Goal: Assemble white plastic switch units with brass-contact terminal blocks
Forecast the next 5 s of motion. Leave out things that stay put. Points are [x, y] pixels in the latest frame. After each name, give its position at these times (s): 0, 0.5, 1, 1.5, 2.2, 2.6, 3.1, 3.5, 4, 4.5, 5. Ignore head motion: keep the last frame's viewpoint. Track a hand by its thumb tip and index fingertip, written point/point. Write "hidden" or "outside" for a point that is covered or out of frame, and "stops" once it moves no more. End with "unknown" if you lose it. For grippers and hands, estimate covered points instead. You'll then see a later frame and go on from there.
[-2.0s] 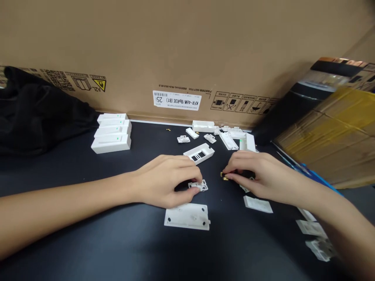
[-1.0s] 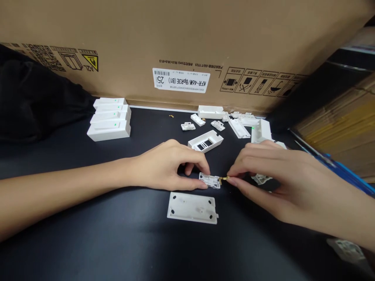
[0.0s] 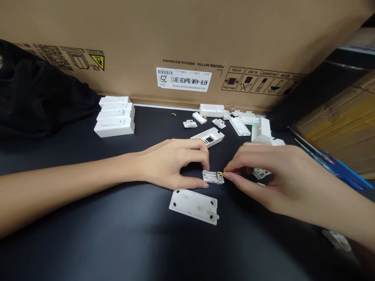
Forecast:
small white terminal block: [213, 177] [212, 178] [213, 178] [213, 179] [214, 179] [215, 180] [214, 180] [214, 180] [217, 169] [218, 165] [220, 173]
small brass contact: [220, 175] [214, 177] [216, 174] [216, 176] [218, 174] [217, 176] [219, 177] [219, 177] [222, 168] [224, 165] [225, 173]
left hand: [207, 187]/[207, 174] [206, 187]/[207, 174] [206, 185]/[211, 179] [203, 181]/[210, 182] [204, 181]/[208, 181] [205, 182]/[211, 183] [204, 181]/[211, 183] [204, 181]/[212, 182] [204, 170]/[217, 173] [202, 165]/[216, 169] [204, 179]/[215, 178]
right hand: [232, 172]/[227, 180] [227, 172]/[220, 178] [228, 174]/[222, 182] [228, 175]/[226, 180] [232, 172]/[230, 179] [230, 174]/[228, 181] [233, 173]/[226, 181] [233, 178]/[228, 187] [221, 167]/[221, 177] [222, 170]/[218, 164] [228, 179]/[227, 184]

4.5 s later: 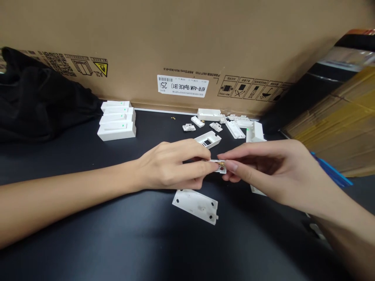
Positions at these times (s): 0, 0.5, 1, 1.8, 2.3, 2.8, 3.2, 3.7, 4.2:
small white terminal block: [217, 166] [219, 173] [214, 168] [206, 158] [205, 156] [209, 158] [207, 160] [204, 163] [207, 164]
small brass contact: [221, 165] [223, 173] [219, 168] [215, 161] [213, 154] [214, 157] [211, 158] [210, 162] hidden
left hand: [202, 167]/[214, 170] [204, 179]/[214, 177] [213, 178]/[215, 162] [211, 162]/[208, 156] [213, 160]/[215, 154] [212, 159]/[221, 153] [208, 165]/[217, 157] [208, 169]/[213, 161] [216, 168]/[213, 163]
right hand: [220, 170]/[217, 165] [225, 179]/[225, 182] [223, 173]/[222, 170] [221, 164]/[219, 164] [224, 159]/[216, 156] [228, 160]/[219, 159] [225, 160]/[215, 164] [214, 163]/[213, 164] [215, 167]/[217, 166]

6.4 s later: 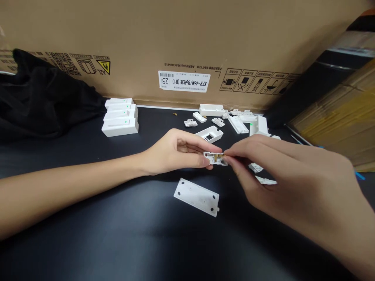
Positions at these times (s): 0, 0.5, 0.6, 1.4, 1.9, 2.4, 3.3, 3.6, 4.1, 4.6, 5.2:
small white terminal block: [216, 158] [219, 157] [216, 158] [210, 161] [209, 165] [210, 156] [202, 165] [205, 171] [206, 172] [208, 173] [209, 174]
small brass contact: [218, 157] [221, 154] [219, 156] [212, 159] [213, 164] hidden hidden hidden hidden hidden hidden
small brass contact: hidden hidden hidden hidden hidden [243, 161] [243, 161] [237, 164] [228, 169] [218, 169] [210, 171]
left hand: [211, 166]/[224, 153] [214, 165]/[224, 151] [215, 166]/[222, 152] [208, 167]/[214, 158] [211, 174]/[215, 163] [217, 155]/[203, 153] [213, 161]/[209, 157] [210, 166]/[190, 163] [203, 177]/[200, 172] [206, 182]/[203, 174] [207, 183]/[199, 176]
right hand: [238, 153]/[231, 160] [243, 155]/[236, 167] [244, 158]/[238, 172] [228, 162]/[221, 166] [208, 176]/[220, 172] [253, 134]/[253, 139] [239, 162]/[229, 166] [240, 164]/[233, 170] [235, 169]/[230, 175] [225, 169]/[221, 175] [219, 171]/[215, 181]

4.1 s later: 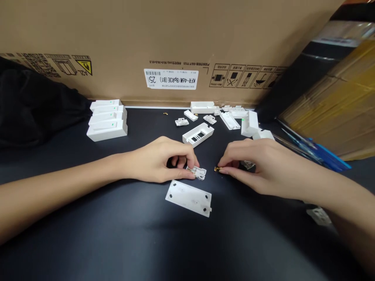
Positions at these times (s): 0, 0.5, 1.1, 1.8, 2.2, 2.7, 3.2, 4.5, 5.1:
small brass contact: [217, 169] [205, 170] [199, 171] [203, 170] [203, 170] [196, 168] [193, 173] stops
small brass contact: hidden hidden hidden [254, 147] [254, 147] [254, 147] [253, 145] [223, 158] hidden
white four-hole back plate: [189, 198] [189, 198] [189, 198] [189, 198] [189, 198] [186, 211] stops
left hand: [194, 178]/[191, 173] [197, 183]/[195, 174] [199, 183]/[191, 176] [199, 181]/[190, 179] [199, 184]/[193, 178] [184, 175]/[210, 169] [189, 153]/[201, 150] [178, 122]/[179, 126] [215, 164]/[202, 153]
right hand: [226, 167]/[222, 173] [216, 168]/[212, 174] [210, 170]/[207, 181] [214, 167]/[212, 178] [220, 161]/[216, 170] [266, 145]/[257, 145] [261, 147]/[252, 149] [224, 150]/[220, 151] [215, 165]/[206, 169]

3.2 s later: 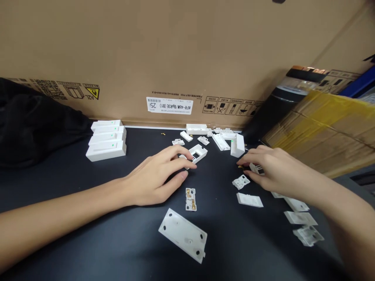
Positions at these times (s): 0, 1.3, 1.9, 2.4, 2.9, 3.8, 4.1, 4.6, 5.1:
small brass contact: [193, 205] [193, 205] [193, 205] [194, 205] [197, 197] [195, 196] hidden hidden hidden
small brass contact: [188, 194] [188, 194] [188, 194] [189, 194] [187, 203] [185, 200] [185, 200] [183, 199] [182, 199]
small brass contact: [240, 166] [216, 180] hidden hidden hidden hidden hidden hidden hidden
small brass contact strip: [163, 133] hidden hidden [204, 191] [202, 189] [199, 187] [199, 190] [196, 198] [195, 197]
left hand: [185, 175]/[195, 172] [175, 145]/[175, 149] [208, 188]/[197, 177] [186, 199]/[200, 196] [188, 213]/[190, 200] [195, 190]/[195, 193] [194, 194]/[194, 195] [187, 207]/[188, 206] [187, 207]/[186, 207]
right hand: [248, 168]/[240, 169] [216, 172]/[212, 172] [208, 189]/[201, 194] [211, 193]/[208, 200] [209, 193]/[207, 200] [199, 189]/[196, 193] [201, 192]/[197, 197] [200, 197]/[196, 207] [196, 195]/[199, 209]

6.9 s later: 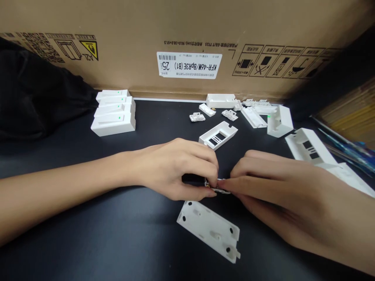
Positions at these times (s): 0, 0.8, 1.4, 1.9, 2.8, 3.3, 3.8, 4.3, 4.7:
small white terminal block: [217, 187] [219, 187] [223, 190] stops
left hand: [215, 192]/[212, 194] [217, 196]/[219, 195] [217, 200]/[221, 193] [219, 202]/[220, 193] [218, 193]/[218, 191] [221, 193]/[220, 192] [221, 194]/[221, 193] [219, 199]/[219, 189] [220, 199]/[219, 189]
right hand: [238, 188]/[235, 199] [246, 195]/[232, 204] [254, 197]/[238, 210] [254, 197]/[229, 206] [251, 199]/[237, 206] unknown

